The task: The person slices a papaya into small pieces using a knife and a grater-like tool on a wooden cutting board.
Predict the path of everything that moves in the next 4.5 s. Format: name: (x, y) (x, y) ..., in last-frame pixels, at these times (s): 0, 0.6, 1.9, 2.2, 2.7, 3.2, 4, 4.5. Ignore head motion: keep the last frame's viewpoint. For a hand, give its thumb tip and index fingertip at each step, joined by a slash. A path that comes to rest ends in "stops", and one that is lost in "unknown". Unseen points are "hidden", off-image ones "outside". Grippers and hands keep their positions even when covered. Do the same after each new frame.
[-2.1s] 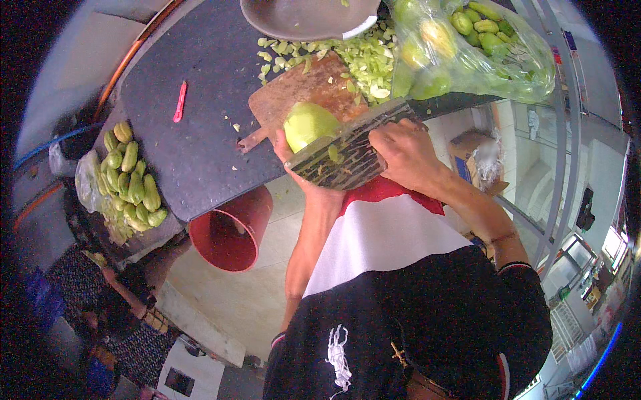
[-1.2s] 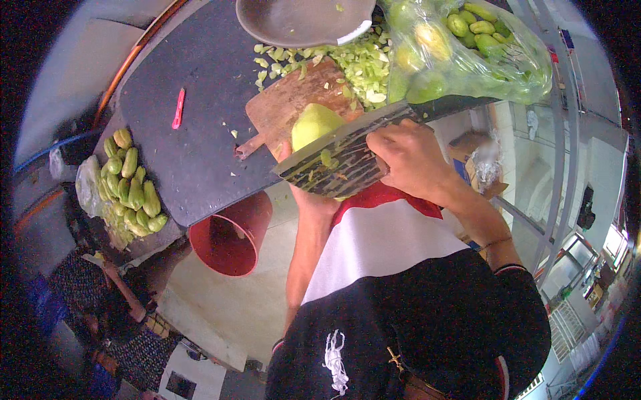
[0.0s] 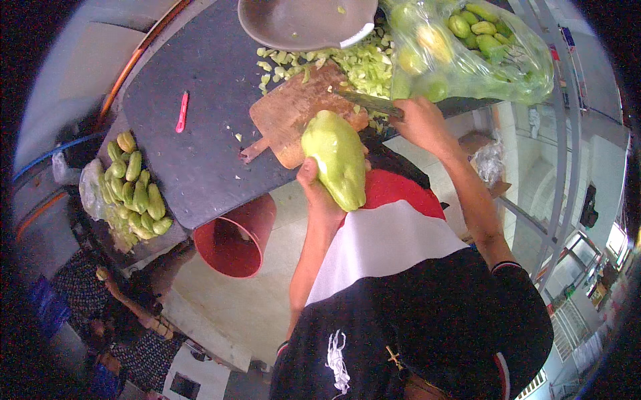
peeled green papaya: (335, 158) (326, 128) (308, 161) (302, 147) (302, 154) (301, 150) (302, 151) (310, 167)
dark patterned cleaver: (366, 102) (338, 160) (355, 115) (334, 177) (340, 168) (337, 173) (329, 188) (390, 79)
left hand: (303, 158)/(337, 129) (326, 165)/(339, 149) (270, 160)/(308, 128) (264, 152)/(299, 125) (265, 163)/(297, 133) (266, 157)/(295, 130) (264, 158)/(295, 128) (264, 167)/(295, 134)
right hand: (392, 123)/(395, 115) (375, 162)/(378, 154) (385, 141)/(391, 128) (368, 178)/(366, 173) (371, 169)/(372, 161) (370, 176)/(370, 167) (360, 187)/(364, 180) (409, 112)/(417, 104)

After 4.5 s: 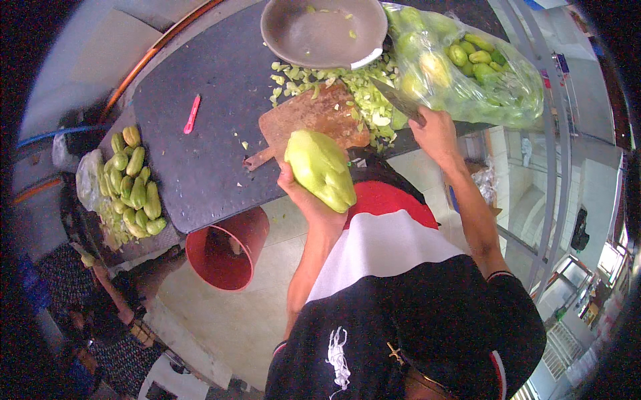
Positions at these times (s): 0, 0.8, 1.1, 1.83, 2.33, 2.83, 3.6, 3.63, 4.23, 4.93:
peeled green papaya: (319, 169) (309, 151) (323, 173) (322, 173) (333, 172) (337, 174) (314, 145) (314, 145) (320, 157) (311, 143)
dark patterned cleaver: (395, 99) (339, 166) (371, 125) (336, 162) (353, 153) (381, 129) (342, 175) (342, 175) (384, 132) (345, 157)
left hand: (278, 164)/(308, 138) (272, 172)/(306, 141) (280, 165)/(309, 139) (287, 168)/(314, 143) (298, 160)/(329, 137) (299, 164)/(336, 142) (279, 148)/(310, 126) (278, 148)/(309, 126) (281, 152)/(311, 129) (281, 153)/(310, 131)
right hand: (410, 130)/(417, 123) (374, 175)/(375, 165) (387, 147)/(391, 140) (372, 172)/(374, 160) (387, 164)/(391, 154) (396, 150)/(402, 148) (374, 182)/(375, 172) (373, 182)/(374, 172) (400, 154)/(403, 142) (375, 165)/(380, 157)

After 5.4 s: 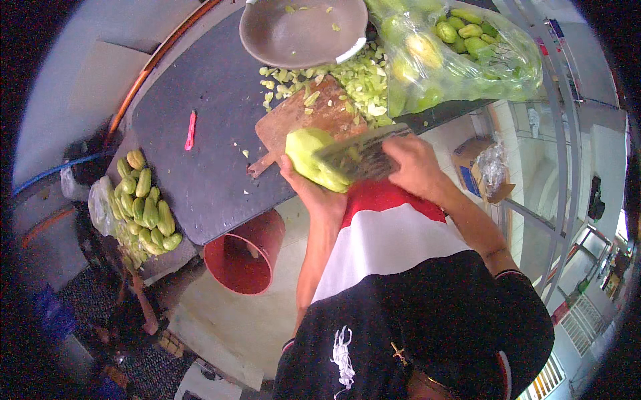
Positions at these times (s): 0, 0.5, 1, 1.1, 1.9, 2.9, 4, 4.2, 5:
peeled green papaya: (314, 158) (313, 154) (321, 151) (321, 151) (318, 145) (323, 160) (334, 164) stops
dark patterned cleaver: (361, 155) (350, 179) (339, 152) (338, 152) (334, 161) (356, 150) (372, 117) (367, 143) (376, 115)
left hand: (279, 160)/(307, 136) (279, 161)/(312, 137) (283, 163)/(314, 133) (282, 162)/(312, 133) (282, 168)/(318, 138) (289, 156)/(318, 133) (296, 158)/(331, 136) (300, 159)/(327, 135) (298, 163)/(329, 137)
right hand: (390, 164)/(392, 155) (380, 178)/(380, 167) (369, 162)/(371, 151) (368, 162)/(370, 151) (369, 167)/(372, 157) (384, 160)/(384, 146) (393, 138)/(394, 130) (396, 156)/(397, 144) (399, 139)/(404, 130)

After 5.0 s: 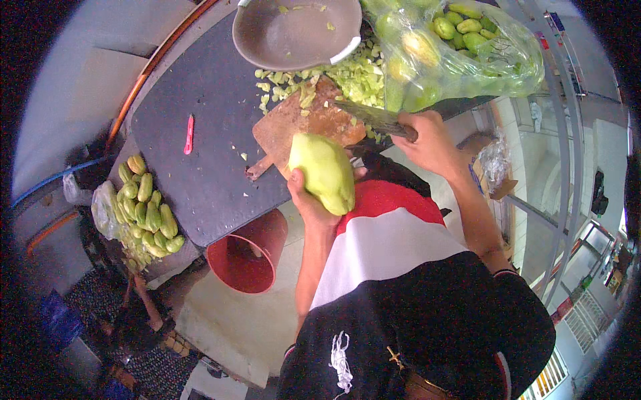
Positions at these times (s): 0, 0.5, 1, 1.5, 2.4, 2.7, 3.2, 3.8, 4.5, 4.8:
peeled green papaya: (322, 172) (306, 154) (301, 155) (316, 169) (318, 155) (318, 154) (330, 180) (330, 182) (316, 150) (312, 151)
dark patterned cleaver: (371, 118) (351, 171) (342, 168) (362, 155) (343, 168) (336, 174) (368, 150) (366, 132) (344, 176) (336, 180)
left hand: (291, 171)/(323, 142) (277, 164)/(306, 139) (275, 168)/(303, 142) (284, 170)/(311, 144) (287, 172)/(319, 147) (292, 178)/(325, 157) (296, 177)/(327, 150) (296, 177)/(336, 149) (287, 162)/(322, 141) (283, 161)/(315, 138)
right hand: (395, 142)/(399, 133) (388, 173)/(390, 167) (378, 172)/(381, 164) (391, 166)/(392, 153) (378, 174)/(380, 159) (372, 176)/(377, 164) (396, 161)/(398, 149) (389, 145)/(391, 139) (384, 174)/(384, 166) (376, 177)/(378, 168)

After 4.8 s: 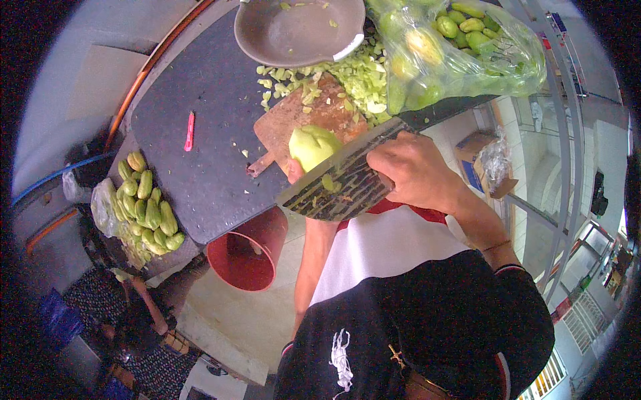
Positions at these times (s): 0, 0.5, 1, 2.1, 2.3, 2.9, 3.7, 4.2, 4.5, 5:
peeled green papaya: (314, 149) (319, 154) (327, 170) (326, 166) (323, 156) (343, 179) (327, 174) (329, 175) (311, 161) (307, 143)
dark patterned cleaver: (339, 178) (351, 163) (365, 152) (355, 157) (354, 166) (376, 121) (359, 126) (357, 149) (358, 156) (331, 168)
left hand: (285, 159)/(317, 136) (293, 172)/(322, 148) (298, 170)/(327, 146) (300, 171)/(326, 142) (299, 177)/(326, 149) (309, 177)/(345, 146) (298, 177)/(333, 145) (295, 169)/(332, 141) (271, 157)/(303, 132) (281, 159)/(310, 139)
right hand: (379, 175)/(381, 166) (384, 167)/(392, 158) (398, 163)/(396, 148) (391, 164)/(395, 154) (392, 168)/(394, 157) (399, 142)/(400, 134) (391, 138)/(392, 132) (393, 155)/(391, 137) (390, 172)/(391, 151) (370, 171)/(371, 161)

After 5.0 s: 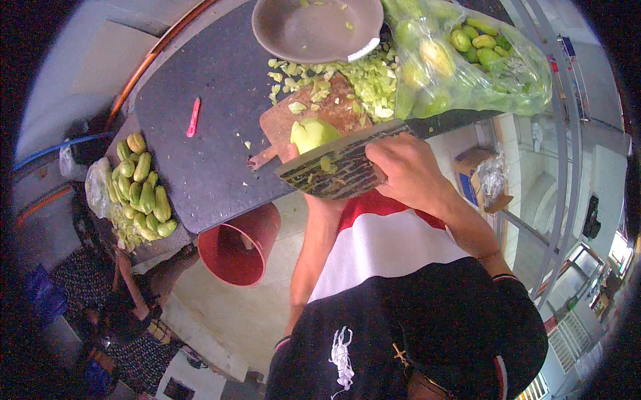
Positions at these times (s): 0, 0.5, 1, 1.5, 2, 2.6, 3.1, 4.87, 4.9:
peeled green papaya: (316, 139) (314, 141) (315, 148) (314, 140) (317, 149) (331, 144) (329, 143) (324, 140) (324, 139)
dark patterned cleaver: (339, 165) (337, 170) (347, 160) (345, 161) (346, 156) (355, 153) (348, 157) (349, 164) (350, 162)
left hand: (288, 152)/(319, 135) (289, 162)/(327, 147) (281, 153)/(312, 131) (284, 151)/(316, 130) (283, 151)/(315, 128) (305, 160)/(329, 134) (305, 175)/(330, 142) (323, 169)/(338, 152) (324, 168)/(337, 151)
right hand: (377, 172)/(379, 162) (371, 178)/(377, 164) (380, 166)/(382, 150) (380, 170)/(383, 157) (379, 155)/(385, 147) (387, 164)/(392, 150) (385, 167)/(386, 154) (384, 168)/(391, 158) (385, 167)/(391, 157)

